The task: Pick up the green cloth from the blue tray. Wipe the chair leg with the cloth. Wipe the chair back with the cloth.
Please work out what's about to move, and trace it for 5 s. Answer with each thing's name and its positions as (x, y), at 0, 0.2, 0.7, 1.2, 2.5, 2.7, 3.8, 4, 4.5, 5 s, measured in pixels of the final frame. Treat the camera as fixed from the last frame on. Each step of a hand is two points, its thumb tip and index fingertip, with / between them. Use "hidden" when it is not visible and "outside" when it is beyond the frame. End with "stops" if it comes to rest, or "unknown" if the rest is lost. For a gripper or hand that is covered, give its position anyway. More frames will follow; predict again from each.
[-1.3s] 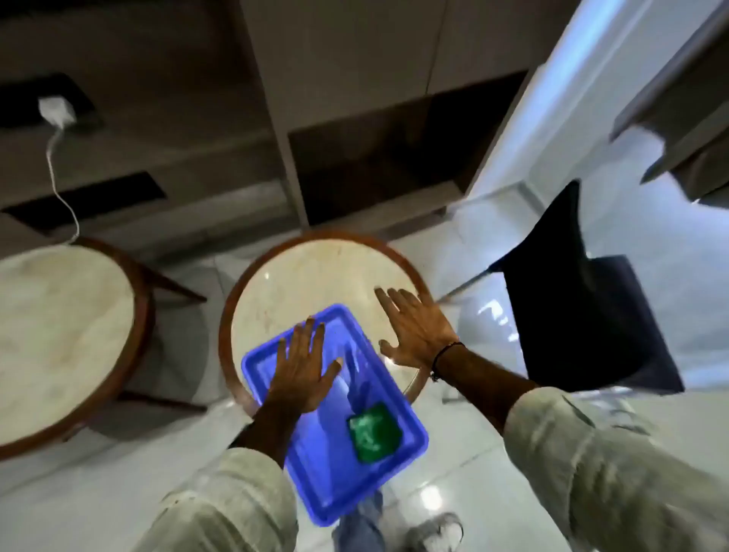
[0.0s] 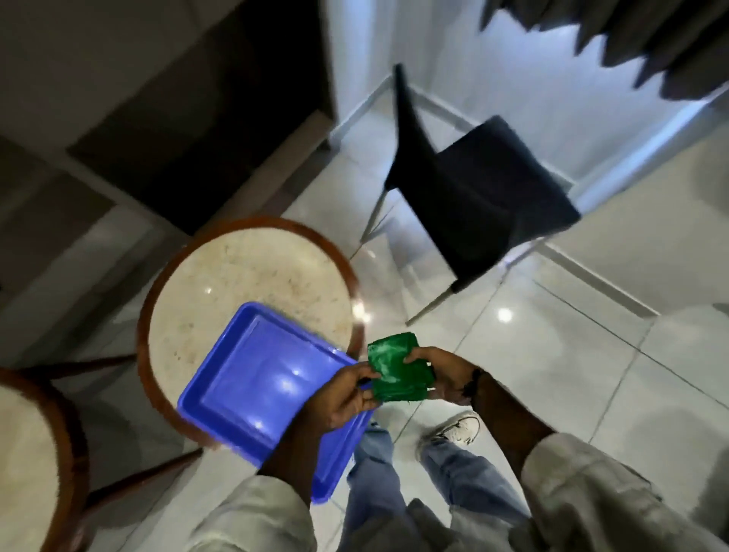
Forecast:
green cloth: (399, 369) (510, 363) (608, 368) (498, 319) (460, 303) (466, 297) (489, 307) (526, 297) (587, 252) (571, 242)
left hand: (378, 379)/(391, 373) (463, 365)/(470, 363) (561, 296)/(562, 289) (486, 259)/(484, 258) (478, 260)/(480, 259) (479, 261)/(481, 259) (494, 258)/(495, 255) (535, 240)/(541, 236) stops
right hand: (404, 365)/(397, 366) (499, 365)/(491, 361) (573, 364)/(565, 371) (482, 317)/(480, 327) (444, 308)/(447, 307) (449, 299)/(452, 299) (475, 310)/(476, 312) (508, 302)/(510, 304) (565, 254)/(569, 259) (552, 244)/(554, 246)

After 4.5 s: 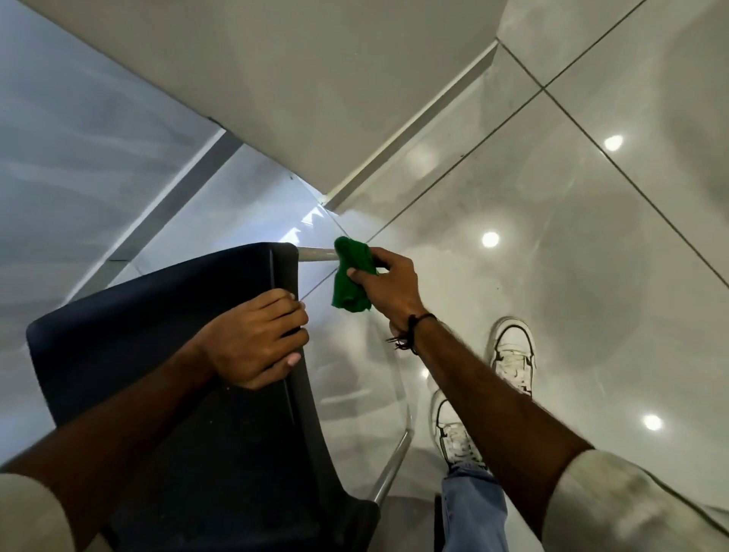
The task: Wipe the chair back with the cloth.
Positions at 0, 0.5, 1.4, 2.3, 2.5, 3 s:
green cloth: (352, 274) (329, 257) (321, 252) (318, 249) (319, 249) (394, 291)
right hand: (349, 272)/(362, 251) (327, 256)/(334, 239) (319, 249)/(325, 236) (321, 250)/(319, 231) (318, 249)/(320, 233) (411, 289)/(396, 266)

